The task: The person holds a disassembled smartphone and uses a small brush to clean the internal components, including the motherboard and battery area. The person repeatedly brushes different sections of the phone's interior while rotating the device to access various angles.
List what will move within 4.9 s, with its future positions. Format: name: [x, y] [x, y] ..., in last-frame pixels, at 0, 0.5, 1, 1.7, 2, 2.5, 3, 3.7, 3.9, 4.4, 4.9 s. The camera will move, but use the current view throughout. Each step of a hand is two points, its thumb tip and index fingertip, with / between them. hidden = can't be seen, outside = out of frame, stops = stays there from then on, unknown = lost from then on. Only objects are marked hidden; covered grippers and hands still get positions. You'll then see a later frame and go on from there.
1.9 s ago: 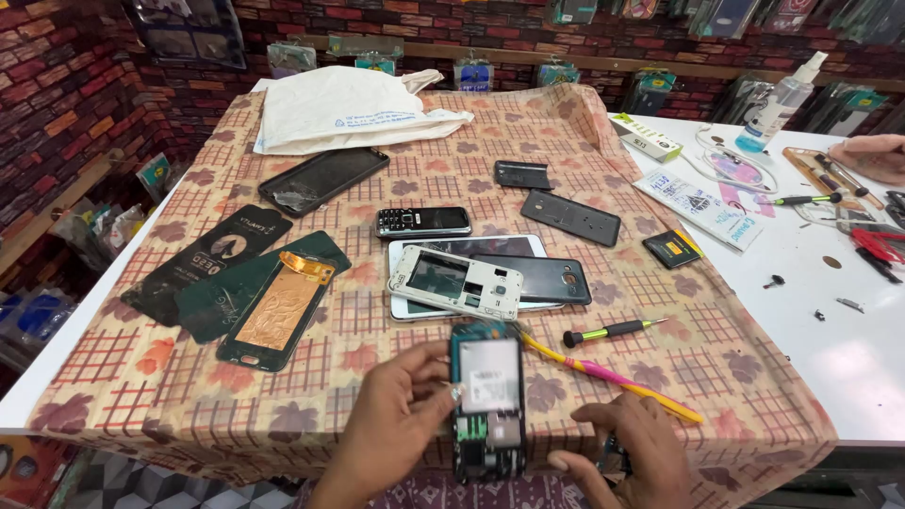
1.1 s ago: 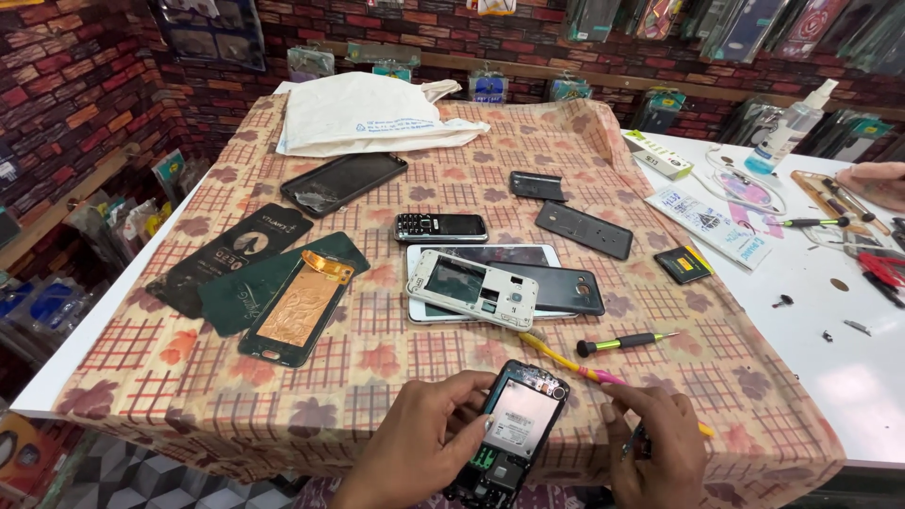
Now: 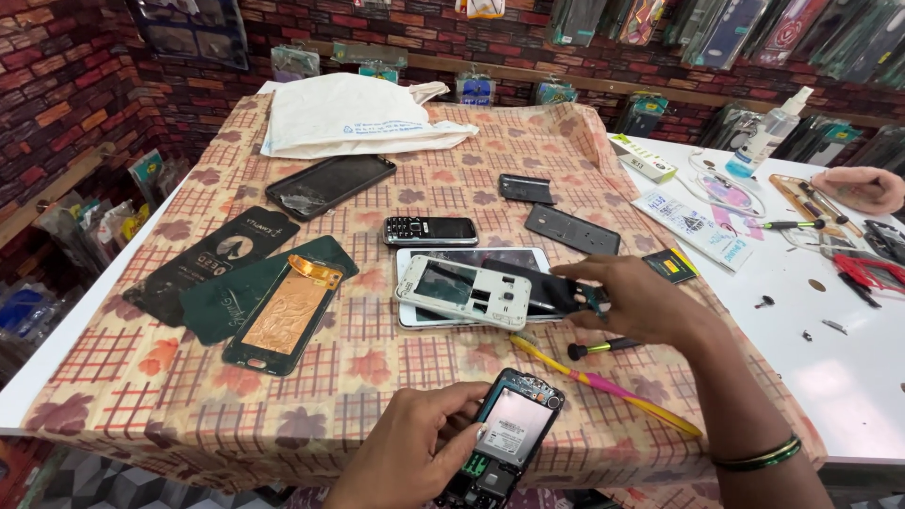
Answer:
disassembled smartphone body with white label: [502, 441] [504, 440] [498, 409] [491, 398] stops
small blue phone motherboard: [591, 298] [574, 299] [606, 415] [572, 443] [560, 431] [513, 439] [499, 445] [498, 441] [497, 439] [494, 441] [503, 437]
left hand: [481, 430]/[499, 393] [483, 430]/[495, 391] [469, 399]/[468, 367] [460, 389]/[453, 360] [458, 389]/[451, 358] stops
right hand: [571, 330]/[548, 271] [561, 326]/[538, 276] [560, 422]/[571, 403] [574, 444]/[550, 419] [575, 430]/[571, 406] [548, 445]/[561, 420] [537, 454]/[545, 436] [520, 473]/[534, 435] [519, 476]/[526, 435] [509, 468]/[514, 430] [514, 468]/[525, 433]

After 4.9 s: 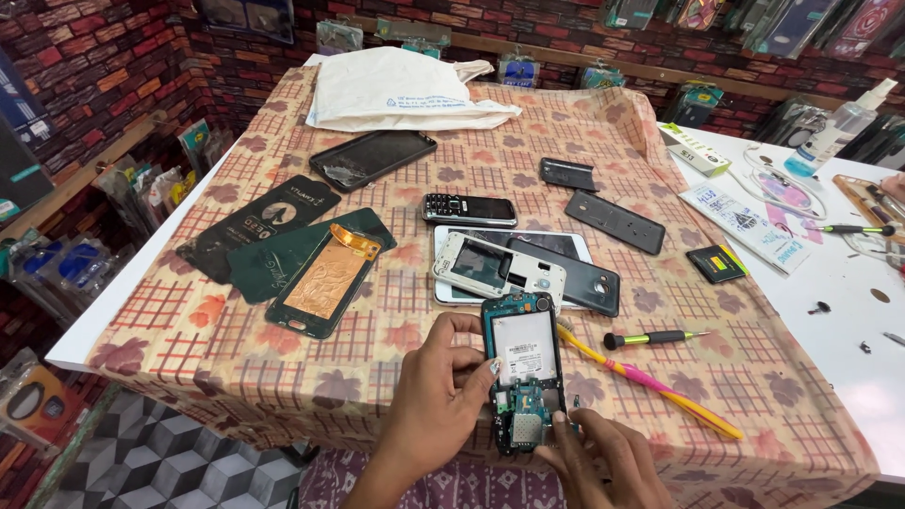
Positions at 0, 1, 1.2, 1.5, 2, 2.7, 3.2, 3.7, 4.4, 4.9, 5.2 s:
small blue phone motherboard: [532, 417] [521, 423] [525, 422] [557, 424] [539, 446] [572, 423] [557, 370] [549, 377] [545, 404] [545, 394] [545, 392]
left hand: [495, 362]/[486, 330] [495, 365]/[487, 332] [496, 366]/[487, 333] [498, 368]/[488, 335] [499, 364]/[489, 332] [502, 362]/[480, 307] [510, 372]/[517, 356] [501, 362]/[507, 350] [497, 368]/[510, 341] stops
right hand: [542, 448]/[555, 415] [547, 466]/[524, 436] [548, 456]/[530, 430] [571, 445]/[585, 413] [593, 426]/[592, 405] [577, 410]/[587, 394] [615, 305]/[599, 319] [567, 395]/[584, 371] [541, 444]/[531, 426] [542, 437]/[535, 418] [539, 444]/[539, 413]

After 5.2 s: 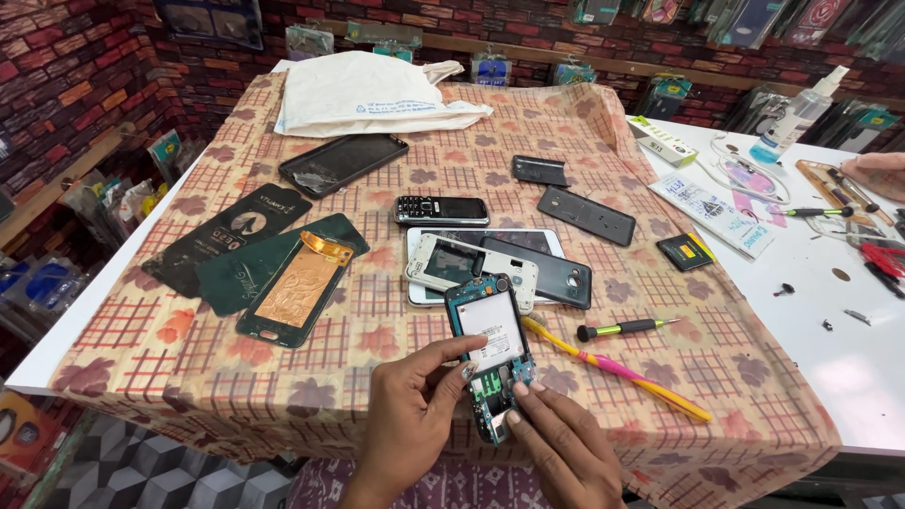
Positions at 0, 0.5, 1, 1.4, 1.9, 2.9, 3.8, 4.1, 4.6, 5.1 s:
disassembled smartphone body with white label: [493, 356] [493, 358] [493, 362] [494, 360] [494, 359] [498, 356] [519, 350] [552, 341] stops
small blue phone motherboard: [518, 387] [517, 392] [517, 395] [562, 418] [527, 407] [507, 406] [518, 401] [540, 391] stops
left hand: [469, 371]/[481, 340] [468, 370]/[480, 341] [471, 373]/[482, 345] [469, 372]/[479, 343] [468, 375]/[481, 345] [484, 400]/[487, 337] [502, 395]/[504, 333] [528, 379]/[542, 324] [528, 374]/[499, 279] [525, 373]/[526, 322]
right hand: [514, 439]/[511, 409] [523, 445]/[514, 414] [503, 448]/[500, 416] [577, 440]/[573, 427] [555, 421]/[573, 389] [535, 429]/[552, 391] [536, 424]/[562, 376] [556, 412]/[579, 364] [563, 412]/[583, 360] [559, 410]/[575, 364]

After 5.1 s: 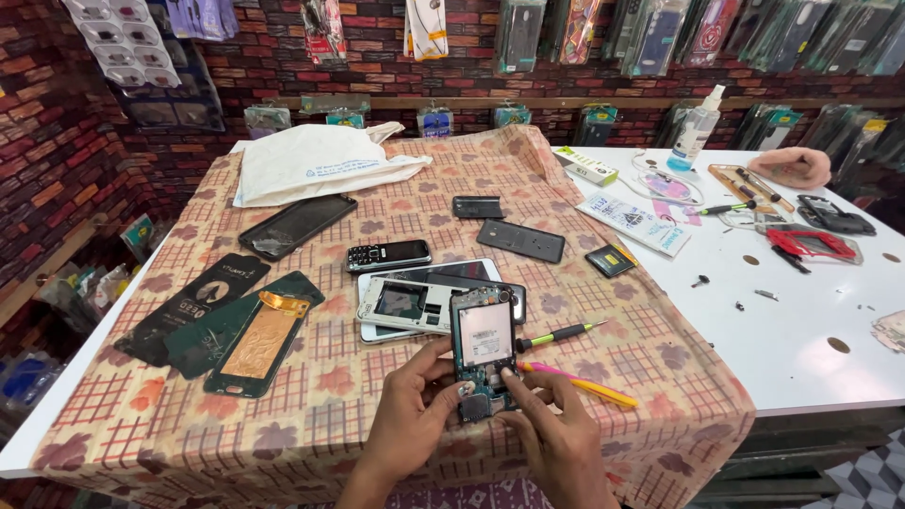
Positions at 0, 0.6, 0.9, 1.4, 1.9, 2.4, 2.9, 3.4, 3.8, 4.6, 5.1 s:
left hand: [467, 386]/[464, 342] [465, 385]/[466, 350] [461, 383]/[465, 351] [468, 388]/[469, 351] [470, 397]/[463, 341] [470, 402]/[460, 335] [469, 396]/[463, 342] [471, 406]/[467, 358] [469, 376]/[502, 346] [443, 359]/[501, 351] [444, 365]/[503, 352]
right hand: [503, 417]/[507, 372] [514, 418]/[514, 385] [509, 416]/[511, 383] [505, 415]/[500, 381] [507, 410]/[515, 382] [507, 414]/[514, 386] [506, 410]/[514, 384] [527, 425]/[532, 390] [529, 424]/[527, 392] [512, 433]/[501, 415] [514, 426]/[505, 408]

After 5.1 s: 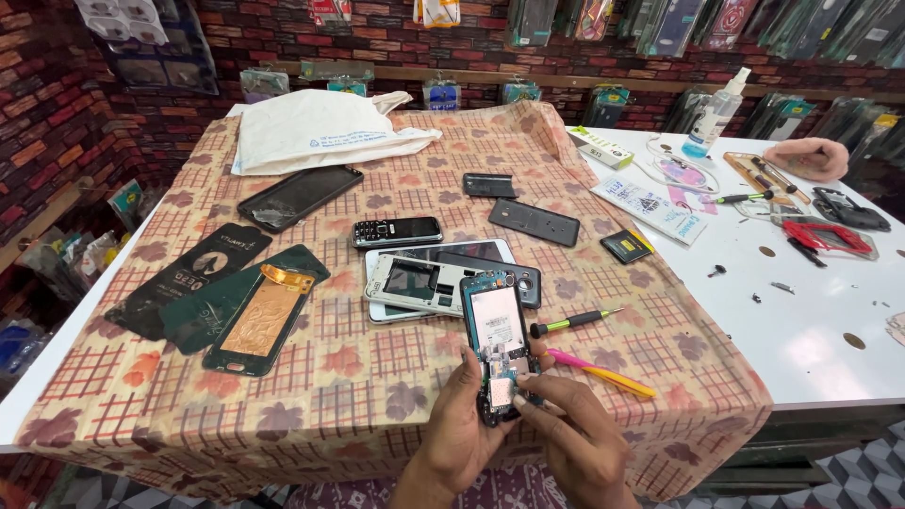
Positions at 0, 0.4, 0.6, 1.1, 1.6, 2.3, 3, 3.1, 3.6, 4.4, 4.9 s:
disassembled smartphone body with white label: [498, 345] [500, 350] [501, 349] [498, 353] [496, 353] [486, 349] [467, 349] [467, 347] [467, 354] stops
small blue phone motherboard: [503, 383] [504, 392] [505, 388] [500, 396] [500, 399] [562, 377] [551, 403] [531, 408] [495, 396] stops
left hand: [458, 349]/[519, 337] [458, 350]/[525, 343] [458, 352]/[526, 345] [453, 353]/[523, 345] [453, 352]/[525, 344] [452, 354]/[506, 332] [435, 364]/[485, 326] [433, 363]/[488, 329] [433, 368]/[480, 320] [430, 369]/[480, 319] [438, 378]/[480, 327]
right hand: [530, 415]/[523, 397] [528, 420]/[526, 399] [531, 418]/[525, 402] [527, 423]/[524, 406] [527, 429]/[525, 409] [577, 403]/[583, 367] [572, 406]/[588, 393] [557, 409]/[565, 408] [520, 427]/[518, 413] [498, 428]/[513, 394] [498, 427]/[519, 391]

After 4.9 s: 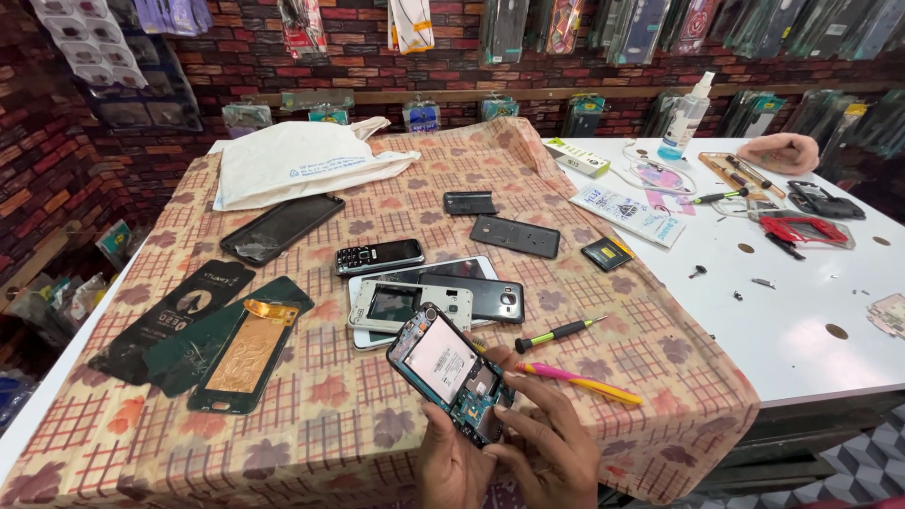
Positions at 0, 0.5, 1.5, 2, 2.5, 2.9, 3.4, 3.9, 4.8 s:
disassembled smartphone body with white label: [450, 375] [445, 377] [460, 383] [459, 387] [454, 380] [457, 374] [466, 377] [459, 411] [455, 412]
small blue phone motherboard: [479, 414] [478, 415] [542, 384] [550, 376] [497, 410] [490, 413] [493, 423] [485, 456] [471, 462]
left hand: [420, 400]/[462, 346] [419, 406]/[462, 346] [470, 409]/[483, 367] [496, 434]/[473, 361] [472, 422]/[490, 366] [466, 425]/[488, 388] [470, 426]/[497, 393] [457, 457]/[492, 414] [449, 459]/[485, 426]
right hand: [486, 445]/[503, 408] [482, 447]/[496, 410] [579, 400]/[556, 381] [595, 392]/[560, 379] [505, 446]/[519, 404] [500, 443]/[504, 413] [517, 441]/[511, 419] [512, 466]/[504, 444] [498, 487]/[486, 461]

